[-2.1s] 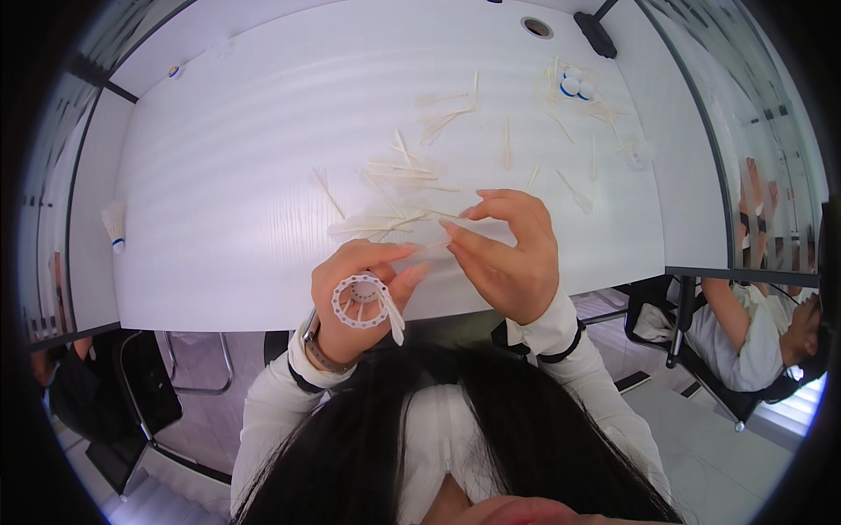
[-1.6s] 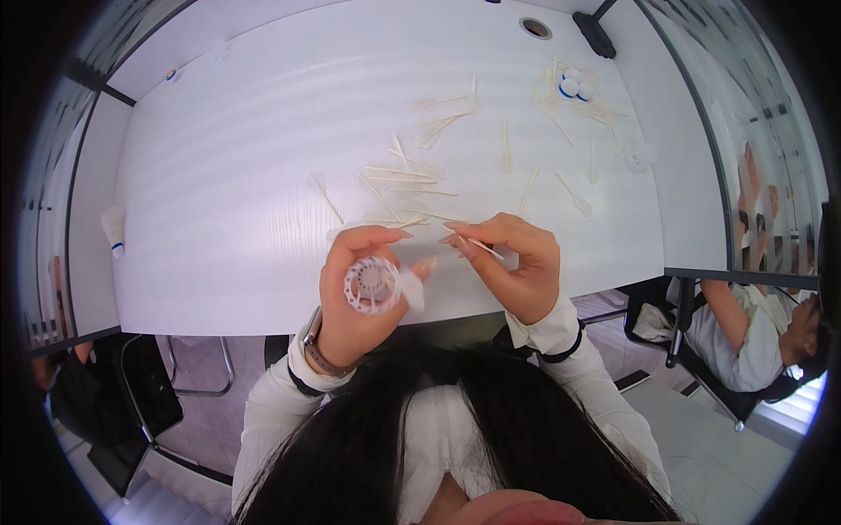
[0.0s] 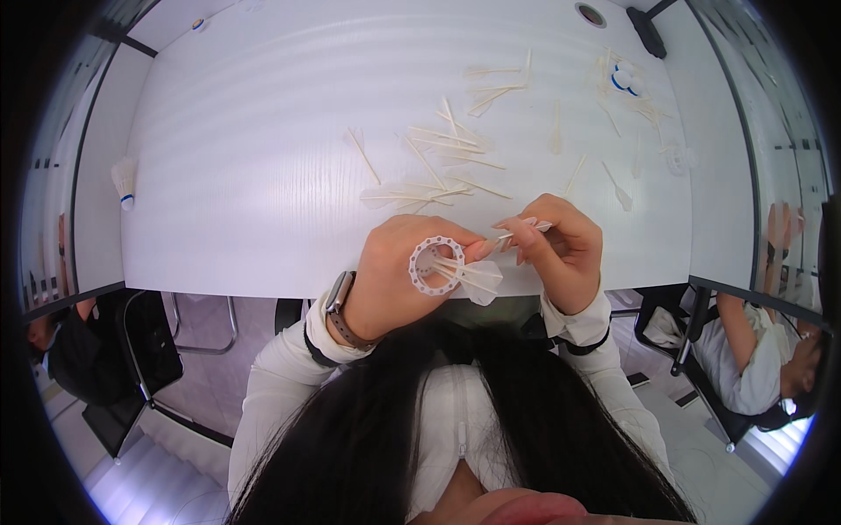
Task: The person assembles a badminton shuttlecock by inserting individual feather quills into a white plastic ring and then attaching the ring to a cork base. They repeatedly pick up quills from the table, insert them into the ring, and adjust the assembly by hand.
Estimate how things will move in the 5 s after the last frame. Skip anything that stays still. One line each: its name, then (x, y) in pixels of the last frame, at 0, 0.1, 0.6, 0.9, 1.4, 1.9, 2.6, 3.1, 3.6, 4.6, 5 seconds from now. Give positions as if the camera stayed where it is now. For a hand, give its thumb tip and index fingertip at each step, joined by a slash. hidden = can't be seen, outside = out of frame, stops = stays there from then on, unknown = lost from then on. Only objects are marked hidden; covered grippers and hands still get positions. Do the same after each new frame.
shuttlecock base with white plastic ring: (436, 265) (436, 265) (434, 265) (430, 268) (424, 271) (434, 269) (455, 230) (449, 229) (461, 240) stops
white feather quill: (510, 235) (511, 236) (510, 231) (509, 232) (508, 233) (533, 215) (522, 237) (509, 238) (518, 236) (506, 241) (504, 238)
left hand: (488, 259)/(474, 248) (486, 262)/(473, 248) (484, 259)/(474, 247) (477, 255)/(469, 245) (476, 254)/(467, 245) (481, 258)/(471, 237) (484, 252)/(471, 192) (480, 247)/(469, 192) (486, 261)/(481, 206) stops
right hand: (515, 232)/(506, 231) (519, 228)/(510, 233) (582, 198)/(571, 218) (621, 187)/(611, 223) (621, 183)/(597, 205) (567, 200)/(551, 209) (527, 254)/(537, 237) (519, 247)/(526, 239) (541, 235)/(536, 233) (517, 239)/(523, 240) (520, 231)/(524, 237)

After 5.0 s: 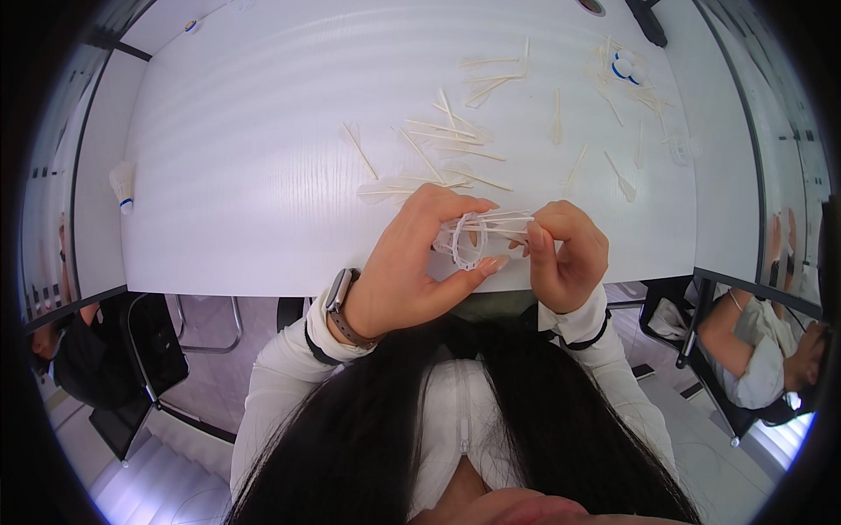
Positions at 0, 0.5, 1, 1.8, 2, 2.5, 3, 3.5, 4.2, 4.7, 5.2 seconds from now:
shuttlecock base with white plastic ring: (463, 240) (462, 240) (464, 241) (386, 223) (412, 258) (402, 241) (381, 235) (371, 238) (370, 237) (387, 237) (403, 246)
white feather quill: (472, 152) (472, 152) (472, 152) (472, 152) (472, 152) (472, 152) hidden hidden (466, 163) (479, 181) (458, 222)
left hand: (491, 265)/(485, 205) (491, 268)/(484, 208) (491, 268)/(482, 207) (446, 229)/(382, 172) (465, 242)/(423, 194) (468, 224)/(449, 160) (441, 199)/(411, 154) (430, 195)/(400, 157) (429, 196)/(397, 158) (455, 217)/(420, 160) (467, 225)/(464, 221)
right hand: (523, 225)/(527, 231) (519, 222)/(526, 231) (514, 225)/(520, 232) (484, 225)/(488, 187) (493, 216)/(494, 178) (499, 237)/(485, 215) (484, 219)/(491, 171) (475, 228)/(486, 183) (479, 226)/(482, 186) (521, 213)/(502, 196) (501, 242)/(500, 231)

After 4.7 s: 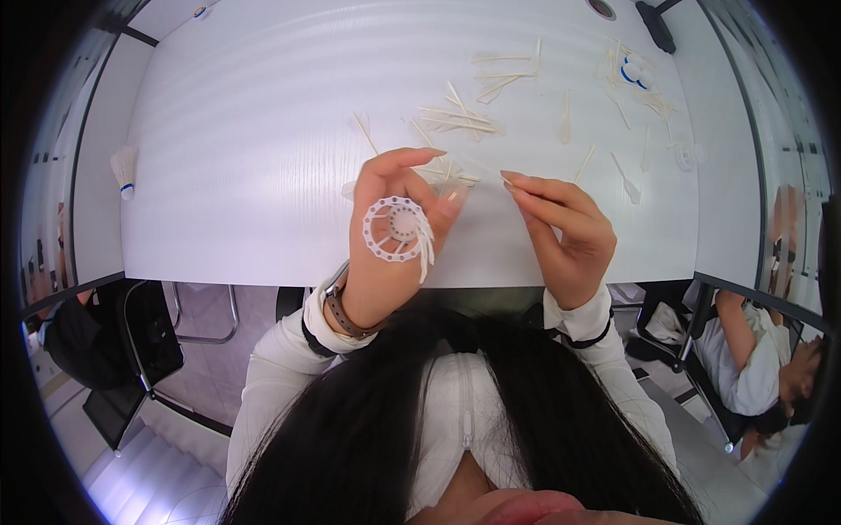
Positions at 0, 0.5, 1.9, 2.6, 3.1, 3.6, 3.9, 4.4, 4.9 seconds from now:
shuttlecock base with white plastic ring: (396, 228) (411, 239) (392, 235) (437, 250) (435, 252) stops
white feather quill: (490, 176) (468, 216) (482, 239) (536, 222) (528, 213) (526, 212) (519, 214) (529, 219) (535, 217)
left hand: (464, 211)/(432, 153) (476, 219)/(474, 216) (463, 212)/(450, 202) (493, 255)/(484, 215) (495, 247)/(479, 236) (487, 242)/(472, 227) (484, 247)/(476, 225) (491, 242)/(478, 229) (495, 243)/(480, 233)
right hand: (529, 210)/(512, 192) (508, 238)/(508, 227) (487, 262)/(489, 250) (520, 223)/(519, 217) (565, 193)/(542, 190) (553, 206)/(518, 189) (551, 199)/(513, 199) (557, 206)/(530, 184) (566, 194)/(538, 204)

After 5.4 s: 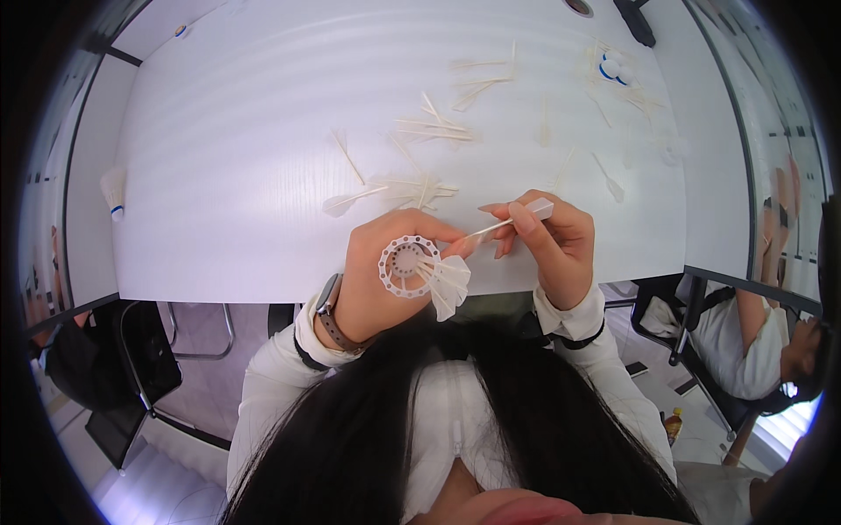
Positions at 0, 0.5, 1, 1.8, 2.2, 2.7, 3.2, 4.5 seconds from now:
shuttlecock base with white plastic ring: (410, 266) (416, 221) (442, 241) (446, 246) (450, 247) (453, 249) (456, 252) (458, 260)
white feather quill: (514, 219) (546, 194) (538, 242) (522, 245) (521, 245) (515, 239) (518, 245) (494, 253)
left hand: (471, 250)/(456, 240) (454, 244)/(433, 194) (470, 252)/(451, 227) (467, 251)/(459, 221) (469, 250)/(459, 225) (471, 250)/(461, 225) (472, 253)/(466, 231) (471, 266)/(461, 237)
right hand: (519, 215)/(495, 215) (555, 190)/(529, 180) (532, 234)/(535, 230) (519, 238)/(530, 242) (515, 237)/(530, 241) (571, 235)/(540, 239) (564, 232)/(542, 238) (525, 250)/(520, 248)

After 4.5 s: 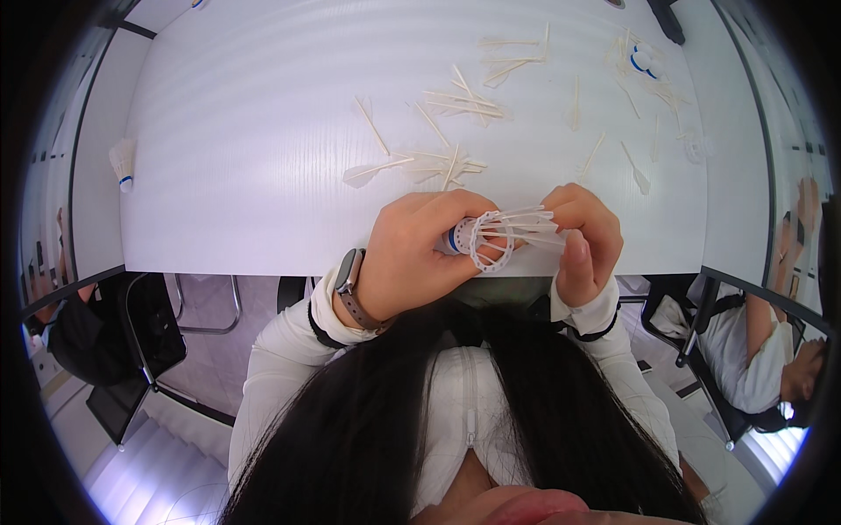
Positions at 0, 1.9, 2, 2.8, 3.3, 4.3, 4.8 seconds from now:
shuttlecock base with white plastic ring: (484, 240) (480, 242) (480, 242) (474, 247) (487, 319) (469, 236) (471, 264)
white feather quill: (374, 169) (374, 169) (374, 169) (374, 169) (374, 169) (409, 127) (391, 129)
left hand: (496, 247)/(489, 216) (500, 250)/(488, 224) (499, 250)/(488, 224) (498, 251)/(481, 231) (497, 302)/(489, 292) (492, 244)/(488, 223) (482, 252)/(482, 238)
right hand: (555, 234)/(549, 232) (538, 216)/(544, 230) (537, 216)/(543, 230) (558, 228)/(546, 226) (509, 226)/(484, 193) (513, 206)/(504, 172) (513, 199)/(507, 167)

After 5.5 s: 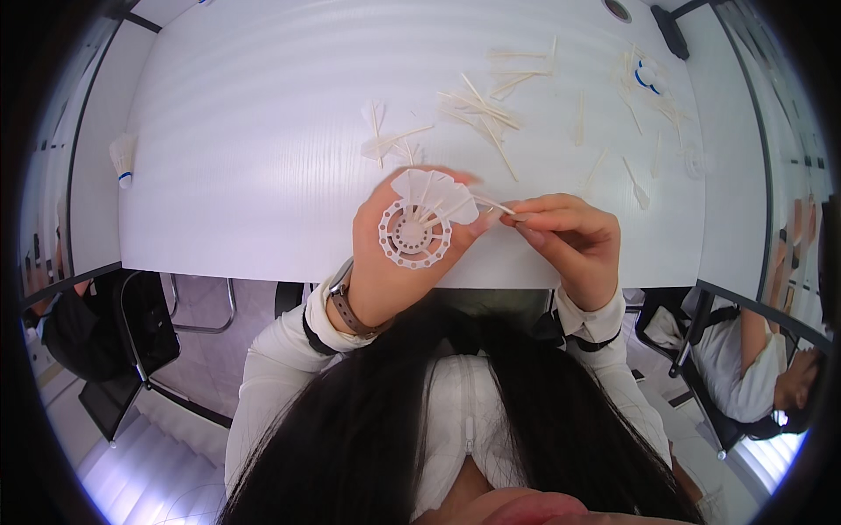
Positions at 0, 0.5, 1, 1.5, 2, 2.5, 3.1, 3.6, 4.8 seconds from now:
shuttlecock base with white plastic ring: (415, 232) (451, 258) (400, 247) (457, 253) (458, 260) stops
white feather quill: (489, 201) (500, 258) (491, 248) (551, 222) (543, 224) stops
left hand: (479, 222)/(460, 189) (492, 255)/(488, 238) (473, 217)/(451, 211) (499, 250)/(494, 202) (497, 251)/(477, 245) (493, 253)/(480, 243) stops
right hand: (528, 234)/(521, 220) (505, 262)/(496, 239) (499, 261)/(494, 251) (535, 231)/(541, 218) (533, 228)/(533, 224) (541, 226)/(537, 207) (561, 214)/(553, 219) (529, 226)/(529, 227) (541, 218)/(533, 227)

